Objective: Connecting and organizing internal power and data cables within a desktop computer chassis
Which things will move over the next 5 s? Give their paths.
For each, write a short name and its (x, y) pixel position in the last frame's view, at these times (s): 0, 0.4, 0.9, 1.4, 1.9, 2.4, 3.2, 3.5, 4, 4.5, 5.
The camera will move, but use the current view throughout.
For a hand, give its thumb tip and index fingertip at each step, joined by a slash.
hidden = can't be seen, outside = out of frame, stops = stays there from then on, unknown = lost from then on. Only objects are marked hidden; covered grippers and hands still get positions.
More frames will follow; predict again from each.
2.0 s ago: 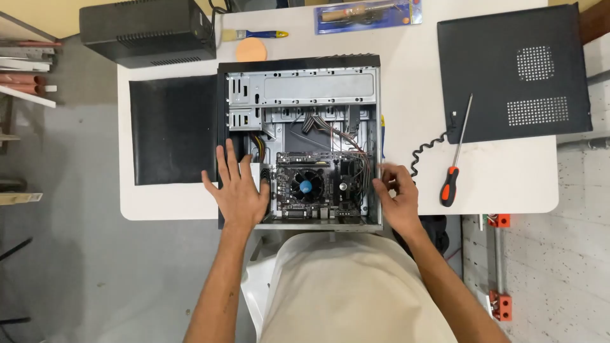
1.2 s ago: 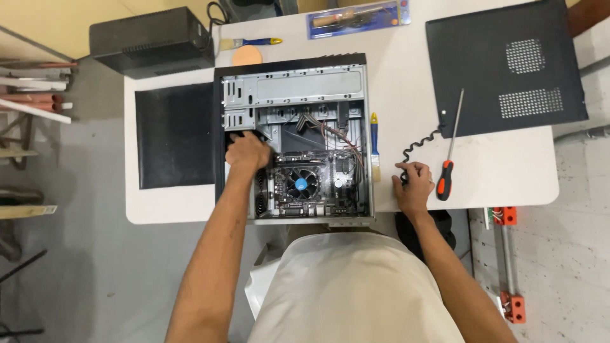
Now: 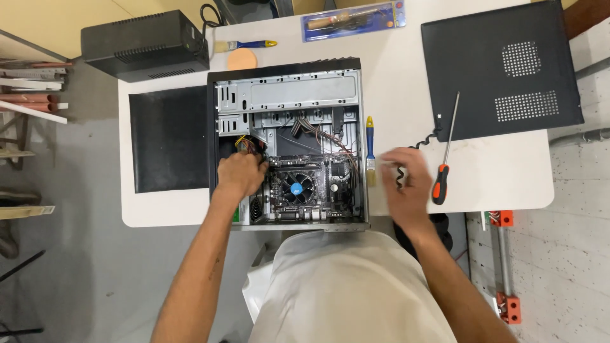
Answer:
multicolored power supply cable bundle: (251, 147) (246, 144) (239, 153) (253, 159) (234, 148) (233, 150) (197, 113) (201, 115) (197, 132) (202, 121) (202, 122)
left hand: (267, 164)/(261, 162) (271, 176)/(260, 166) (229, 167)/(229, 163) (241, 152)/(225, 144) (242, 167)/(241, 167) (232, 188)/(216, 145) (198, 104)/(204, 123) (182, 95)/(198, 120) (175, 140)/(212, 128) (182, 116)/(197, 113) (194, 122)/(180, 116)
right hand: (380, 163)/(377, 159) (239, 154)/(252, 149) (255, 172)/(255, 166) (274, 178)/(270, 173) (230, 179)/(234, 129) (227, 154)/(226, 143) (168, 142)/(192, 81) (190, 127)/(205, 91) (191, 121)/(192, 101) (208, 107)/(202, 94) (214, 115)/(215, 107)

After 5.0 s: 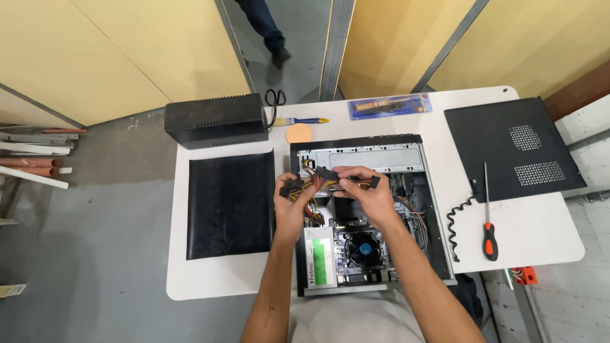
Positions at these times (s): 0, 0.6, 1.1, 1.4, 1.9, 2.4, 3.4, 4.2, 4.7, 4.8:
multicolored power supply cable bundle: (317, 186) (317, 190) (312, 195) (320, 193) (318, 196) (316, 198) (312, 190) (302, 187) (301, 193) (302, 193)
left hand: (314, 186)/(295, 181) (320, 188)/(315, 175) (304, 187)/(290, 174) (319, 204)/(312, 166) (311, 209)/(314, 181) (318, 204)/(310, 175) (316, 202)/(302, 182) (295, 199)/(277, 182) (301, 198)/(299, 184) (300, 196)/(302, 188)
right hand: (339, 180)/(337, 173) (326, 170)/(318, 169) (346, 211)/(351, 198) (346, 197)/(345, 182) (337, 187)/(333, 183) (324, 209)/(314, 198) (332, 197)/(333, 185) (340, 180)/(334, 170) (309, 191)/(289, 171) (306, 190)/(296, 180)

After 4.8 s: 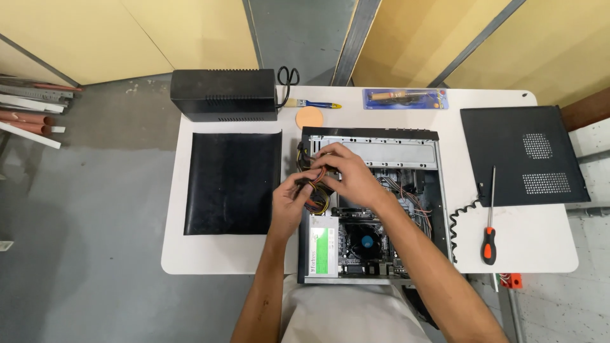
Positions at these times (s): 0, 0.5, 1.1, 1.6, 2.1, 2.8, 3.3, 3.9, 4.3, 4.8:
multicolored power supply cable bundle: (315, 180) (319, 178) (323, 185) (322, 184) (320, 190) (327, 175) (343, 182) (329, 181) stops
left hand: (313, 183)/(316, 175) (300, 174)/(302, 170) (330, 198)/(327, 184) (319, 184)/(309, 179) (325, 186)/(307, 165) (331, 193)/(334, 183) (363, 206)/(365, 187) (358, 206)/(370, 206) (337, 196)/(341, 184) (329, 186)/(318, 170)
right hand: (320, 177)/(311, 166) (341, 184)/(349, 169) (332, 204)/(323, 188) (338, 210)/(340, 205) (329, 218)/(332, 230) (336, 155)/(325, 146) (371, 190)/(371, 180) (361, 214)/(364, 196) (380, 211)/(383, 206) (361, 208)/(359, 207)

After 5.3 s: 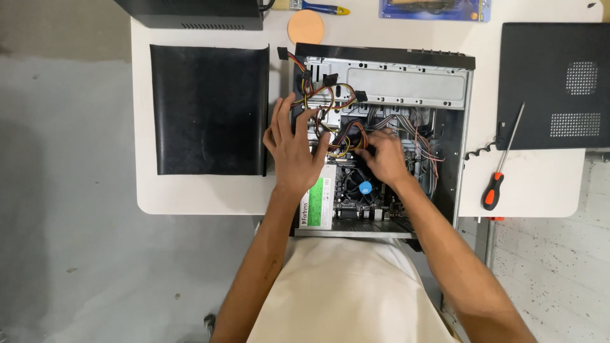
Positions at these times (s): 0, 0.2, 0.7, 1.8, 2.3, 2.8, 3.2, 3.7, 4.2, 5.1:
right hand: (356, 152)/(359, 147) (353, 153)/(353, 149) (357, 155)/(358, 149) (344, 154)/(348, 148) (349, 154)/(348, 145) (360, 160)/(362, 153) stops

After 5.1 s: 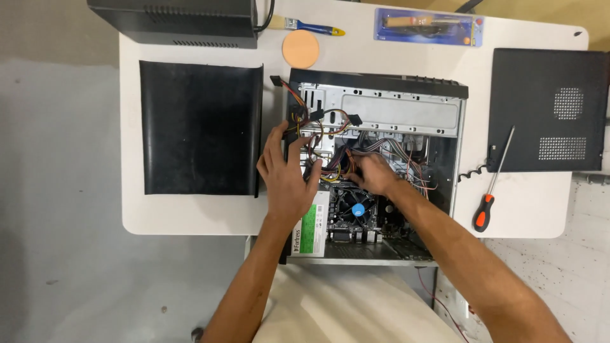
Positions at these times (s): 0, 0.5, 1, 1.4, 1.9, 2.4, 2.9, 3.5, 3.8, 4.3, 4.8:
multicolored power supply cable bundle: (322, 146) (325, 146) (325, 147) (323, 145) (319, 147) (321, 146) (327, 147) (353, 168) (354, 173) (357, 173) (350, 174)
left hand: (319, 158)/(307, 141) (317, 163)/(306, 146) (318, 163)/(307, 146) (318, 163)/(306, 147) (323, 167)/(312, 151) (324, 166)/(314, 150) (336, 166)/(322, 148) (344, 179)/(331, 163) (341, 181)/(334, 167) (336, 182)/(322, 172) (316, 184)/(308, 171)
right hand: (352, 184)/(360, 175) (354, 180)/(350, 168) (358, 184)/(356, 175) (361, 187)/(366, 174) (347, 176)/(342, 173) (348, 184)/(348, 184) (345, 186)/(342, 179) (442, 231)/(438, 225) (440, 228)/(433, 225) (440, 234)/(437, 231) (440, 233)/(435, 230)

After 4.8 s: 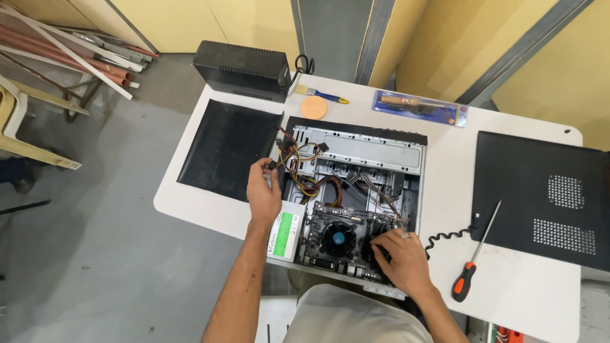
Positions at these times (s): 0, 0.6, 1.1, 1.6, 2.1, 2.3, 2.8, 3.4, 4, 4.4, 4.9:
multicolored power supply cable bundle: (301, 171) (302, 169) (302, 166) (291, 161) (277, 159) (277, 159) (273, 166) (276, 147) (287, 142) (288, 155) (292, 160)
left hand: (273, 170)/(270, 160) (272, 171)/(268, 157) (278, 172)/(274, 168) (282, 174)/(267, 167) (262, 170)/(265, 158) (264, 170)/(267, 158) (272, 166)/(270, 152) (268, 77)/(276, 67) (288, 71)/(301, 61) (297, 80)/(307, 68) (284, 104)/(293, 96)
right hand: (374, 246)/(372, 244) (373, 246)/(372, 244) (370, 244)/(371, 242) (304, 174)/(314, 151) (285, 168)/(282, 168) (282, 175)/(278, 171) (275, 188)/(268, 183) (259, 187)/(252, 177) (276, 172)/(274, 151) (311, 136)/(340, 115) (321, 130)/(329, 129)

